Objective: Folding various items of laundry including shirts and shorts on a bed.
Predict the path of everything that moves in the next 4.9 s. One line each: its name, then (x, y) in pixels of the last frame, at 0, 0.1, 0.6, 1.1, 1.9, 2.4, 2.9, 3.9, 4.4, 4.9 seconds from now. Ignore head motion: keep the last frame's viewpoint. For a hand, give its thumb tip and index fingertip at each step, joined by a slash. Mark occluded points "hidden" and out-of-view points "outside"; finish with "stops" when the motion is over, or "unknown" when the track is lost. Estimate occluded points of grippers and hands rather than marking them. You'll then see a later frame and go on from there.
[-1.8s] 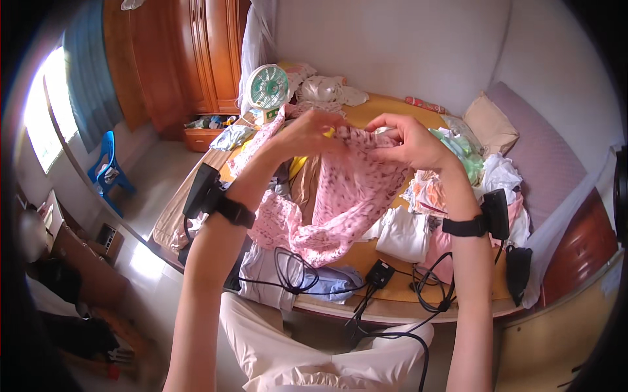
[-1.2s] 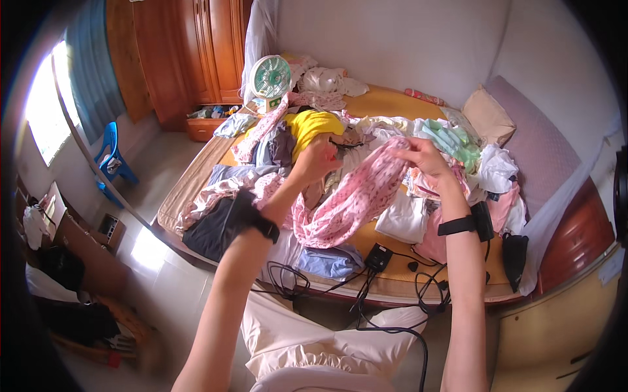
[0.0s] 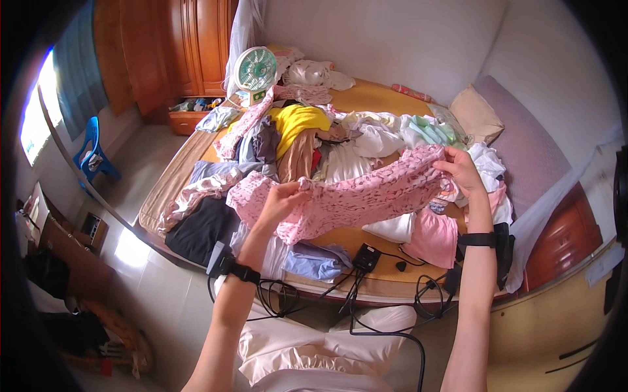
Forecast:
pink patterned long pants: (358, 199) (358, 198) (335, 196) (363, 212) (355, 233) (358, 238) (343, 238) (318, 218) (320, 228) (336, 231)
left hand: (308, 193)/(311, 192) (303, 189)/(303, 185) (279, 178)/(277, 176) (366, 253)/(369, 247) (276, 195)/(280, 187) (285, 205)/(291, 198) (254, 240)/(258, 224) (217, 212)/(217, 209) (217, 210)/(218, 212) (219, 202)/(222, 206)
right hand: (435, 164)/(432, 154) (432, 168)/(430, 158) (401, 157)/(399, 151) (452, 210)/(454, 204) (447, 252)/(453, 251) (446, 254)/(453, 250) (446, 253)/(453, 250) (365, 232)/(370, 216) (422, 235)/(427, 228) (434, 238)/(444, 238)

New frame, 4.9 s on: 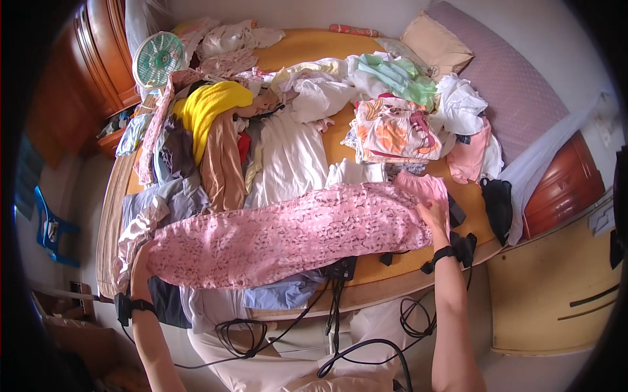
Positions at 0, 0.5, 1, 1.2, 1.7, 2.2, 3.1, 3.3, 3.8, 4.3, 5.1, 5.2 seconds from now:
pink patterned long pants: (294, 235) (290, 237) (290, 237) (290, 234) (282, 236) (288, 233) (253, 232) (264, 232) (269, 228) (250, 238) (301, 224) (301, 224)
left hand: (155, 242)/(160, 243) (152, 243)/(157, 240) (155, 242)/(158, 236) (162, 240)/(167, 238) (157, 238)/(158, 235) (152, 231)/(146, 223) (141, 242)/(142, 247) (138, 237)/(137, 236) (144, 242)/(144, 239) (135, 247)/(131, 244) (239, 226)/(234, 218) (235, 228)/(231, 220)
right hand: (421, 205)/(432, 200) (413, 209)/(419, 197) (414, 213)/(425, 205) (417, 221)/(425, 213) (416, 216)/(416, 215) (436, 189)/(440, 181) (374, 194)/(382, 175) (372, 215)/(375, 201) (379, 228)/(380, 230) (378, 226)/(384, 235) (290, 203)/(291, 218) (288, 207)/(293, 219)

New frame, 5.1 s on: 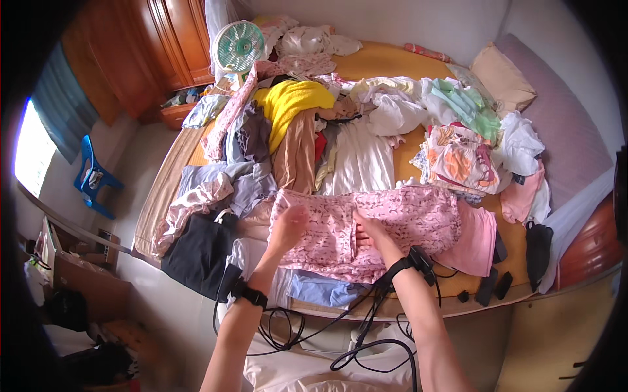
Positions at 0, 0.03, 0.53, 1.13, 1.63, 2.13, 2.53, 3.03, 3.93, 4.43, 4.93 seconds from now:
pink patterned long pants: (363, 230) (363, 230) (365, 230) (383, 230) (394, 228) (396, 226) (411, 225) (428, 228) (458, 219) (497, 215) (463, 242)
left hand: (307, 219)/(303, 210) (303, 219)/(299, 212) (285, 223)/(281, 215) (311, 229)/(308, 229) (332, 245)/(327, 248) (332, 224)/(330, 231) (346, 184)/(346, 191) (439, 182)/(433, 180) (454, 178)/(456, 180) (480, 170)/(474, 160) (439, 252)/(428, 242)
right hand: (357, 209)/(353, 223) (354, 212)/(354, 224) (354, 209)/(360, 210) (440, 212)/(449, 199) (352, 240)/(364, 214) (329, 253)/(346, 234) (373, 241)/(368, 235) (458, 243)/(464, 236) (450, 246)/(434, 237) (523, 225)/(524, 218) (485, 266)/(489, 264)

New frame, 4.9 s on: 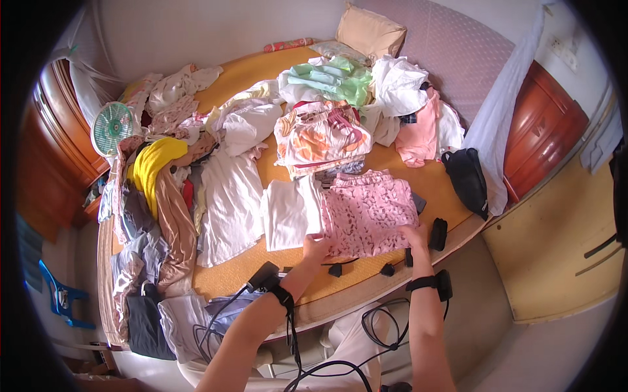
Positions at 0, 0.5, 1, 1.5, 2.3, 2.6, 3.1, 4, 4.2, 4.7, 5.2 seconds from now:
pink patterned long pants: (368, 216) (379, 204) (370, 206) (385, 203) (365, 214) stops
pink patterned cropped pants: (118, 194) (118, 194) (118, 194) (118, 194) (128, 188) (111, 197) (171, 288) (90, 273) (76, 261) (89, 261) (81, 301)
left hand: (340, 239)/(328, 233) (349, 186)/(356, 189) (337, 224)/(321, 215) (278, 245)/(274, 231) (141, 197)/(135, 196) (120, 194)/(121, 192) (218, 303)/(224, 294) (81, 210)/(76, 194) (45, 183)/(44, 165) unknown
right hand: (407, 227)/(415, 222) (412, 192)/(415, 194) (408, 208)/(423, 199) (371, 210)/(373, 195) (263, 233)/(265, 218) (253, 242)/(252, 231) (253, 261)/(253, 256) (92, 222)/(99, 133) (47, 170)/(60, 122) (96, 79)/(116, 58) (107, 36)/(113, 38)

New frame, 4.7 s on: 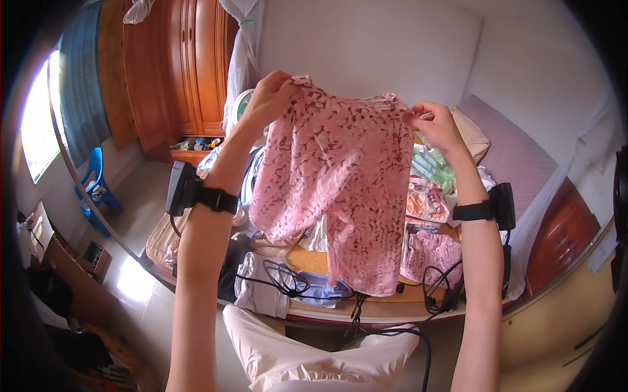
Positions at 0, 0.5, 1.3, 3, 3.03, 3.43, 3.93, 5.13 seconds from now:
pink patterned cropped pants: (339, 176) (347, 186) (323, 220) (323, 231) (318, 238) (313, 265) (317, 263) (338, 241)
left hand: (293, 87)/(295, 82) (320, 124)/(316, 126) (330, 112)/(334, 104) (242, 224)/(245, 220) (240, 237)/(242, 234) (238, 273)/(242, 267) (234, 267)/(234, 261) (337, 219)/(337, 219)
right hand: (404, 120)/(409, 118) (430, 121)/(425, 119) (369, 160)/(359, 148) (364, 259)/(358, 254) (355, 272)/(350, 268) (332, 303)/(331, 297) (307, 296)/(311, 277) (340, 272)/(354, 269)

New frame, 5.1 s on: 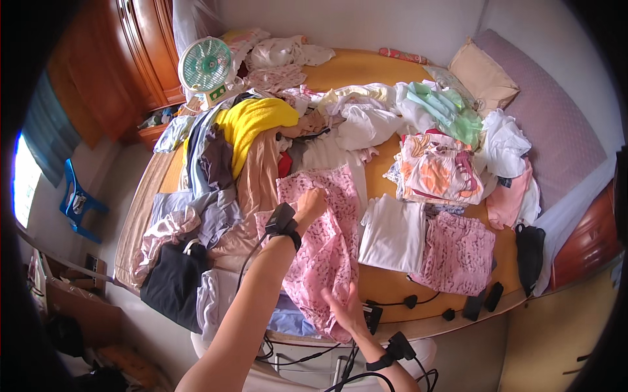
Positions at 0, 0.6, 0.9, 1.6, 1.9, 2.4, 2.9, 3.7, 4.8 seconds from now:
pink patterned cropped pants: (322, 245) (327, 237) (321, 240) (320, 244) (322, 229) (321, 225) (309, 266) (311, 256) (315, 248)
left hand: (324, 196)/(325, 195) (318, 236)/(321, 222) (314, 259)/(312, 240) (335, 321)/(353, 312) (321, 255)/(319, 249) (316, 278)/(316, 257) (291, 282)/(294, 278) (305, 257)/(299, 237) (294, 254)/(277, 250)
right hand: (327, 294)/(349, 278) (331, 293)/(365, 268) (346, 299)/(355, 280) (351, 288)/(344, 276) (365, 250)/(363, 246) (347, 280)/(340, 257) (346, 297)/(348, 288) (316, 261)/(316, 239) (343, 254)/(351, 245)

